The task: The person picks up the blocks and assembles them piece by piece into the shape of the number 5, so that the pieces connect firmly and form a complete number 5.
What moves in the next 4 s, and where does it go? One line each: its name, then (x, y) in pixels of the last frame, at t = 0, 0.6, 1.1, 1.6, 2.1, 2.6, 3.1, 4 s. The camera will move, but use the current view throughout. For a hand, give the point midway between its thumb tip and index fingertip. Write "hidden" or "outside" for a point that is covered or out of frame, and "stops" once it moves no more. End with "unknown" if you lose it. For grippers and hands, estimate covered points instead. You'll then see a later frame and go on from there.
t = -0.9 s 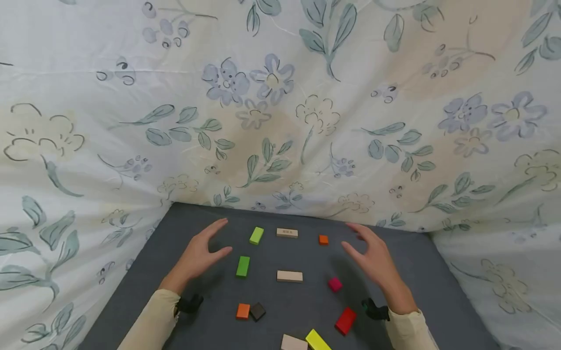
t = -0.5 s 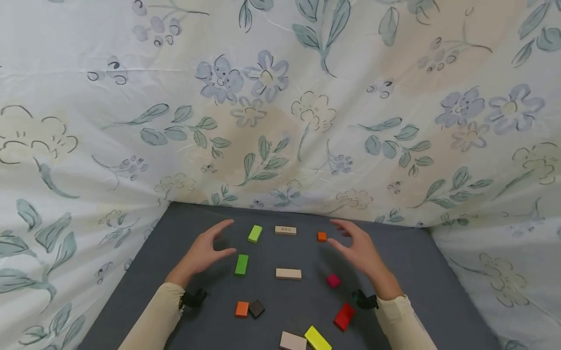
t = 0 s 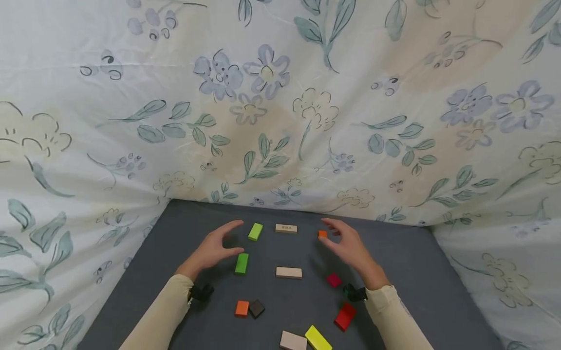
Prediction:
left hand: (244, 236) (246, 234) (251, 234) (254, 236) (258, 231) stops
right hand: (322, 230) (313, 226) (308, 225) (303, 225) (299, 226) (296, 226) (294, 229) (291, 231)

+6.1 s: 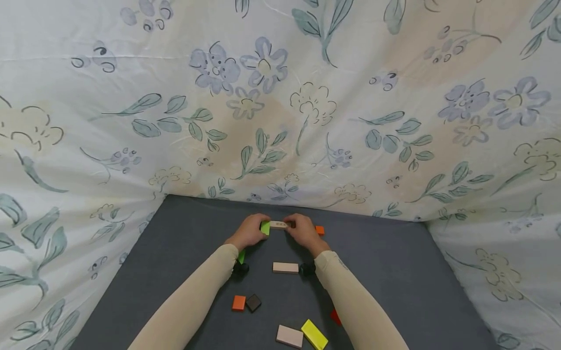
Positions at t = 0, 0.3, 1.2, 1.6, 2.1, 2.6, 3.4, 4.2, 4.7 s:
small orange cube: (320, 230) (320, 230) (320, 230) (320, 230) (320, 230) (320, 230) (319, 230) (318, 227) (310, 225)
right hand: (285, 226) (285, 226) (285, 226) (286, 225) (291, 220) (308, 215) (319, 230) (321, 229) (312, 227)

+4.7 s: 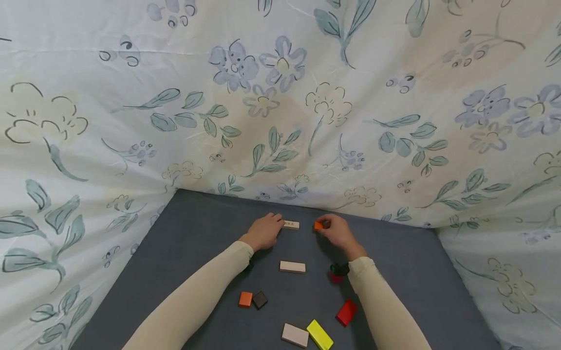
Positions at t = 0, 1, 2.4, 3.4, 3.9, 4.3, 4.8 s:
small orange cube: (318, 226) (304, 227) (302, 225) (303, 226) (303, 226) hidden hidden
left hand: (282, 231) (282, 230) (285, 231) (278, 229) (257, 250) (248, 258) (248, 255)
right hand: (320, 227) (305, 229) (301, 229) (300, 221) (296, 224) (294, 230) (295, 232)

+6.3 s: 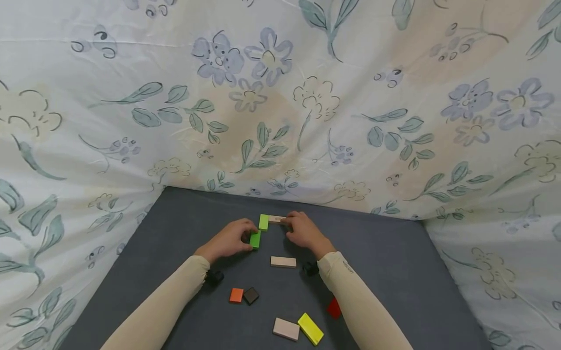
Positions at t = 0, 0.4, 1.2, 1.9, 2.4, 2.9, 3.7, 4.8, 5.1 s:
left hand: (257, 243) (261, 242) (263, 242) (264, 243) (265, 234) stops

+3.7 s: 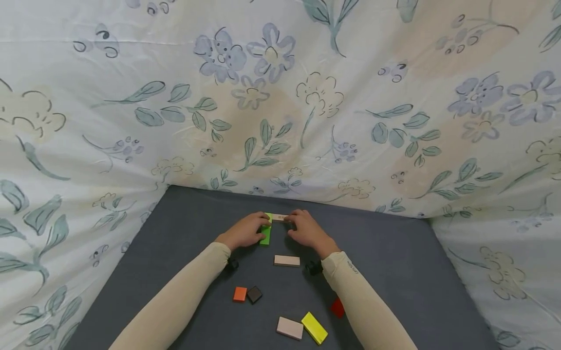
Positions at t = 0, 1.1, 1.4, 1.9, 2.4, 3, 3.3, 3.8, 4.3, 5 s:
plain narrow wooden block: (287, 261) (287, 261) (287, 261) (287, 261) (285, 258) (285, 259) (285, 259) (284, 250) (282, 241) (279, 241)
right hand: (288, 226) (290, 235) (289, 242) (286, 253) (285, 256) (285, 261) (285, 261) (285, 251) (283, 243) (280, 243)

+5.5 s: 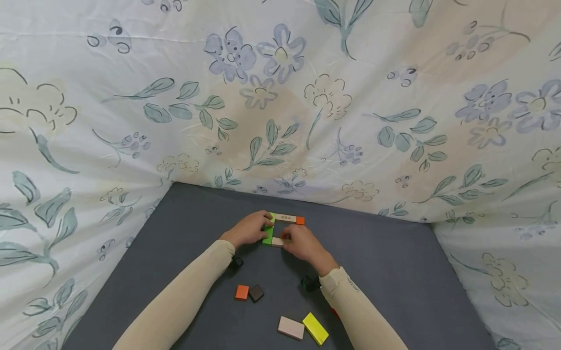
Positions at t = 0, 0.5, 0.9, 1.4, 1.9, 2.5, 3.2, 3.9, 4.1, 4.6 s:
magenta cube: (335, 269) (335, 269) (335, 269) (335, 269) (335, 269) (335, 269) (332, 269) (325, 260) (322, 255) (315, 250)
left hand: (273, 232) (273, 232) (274, 231) (272, 231) (274, 251) (279, 256) stops
right hand: (282, 243) (282, 243) (282, 244) (285, 237) (314, 229) (332, 252) (330, 270) (325, 262) (323, 258) (316, 250)

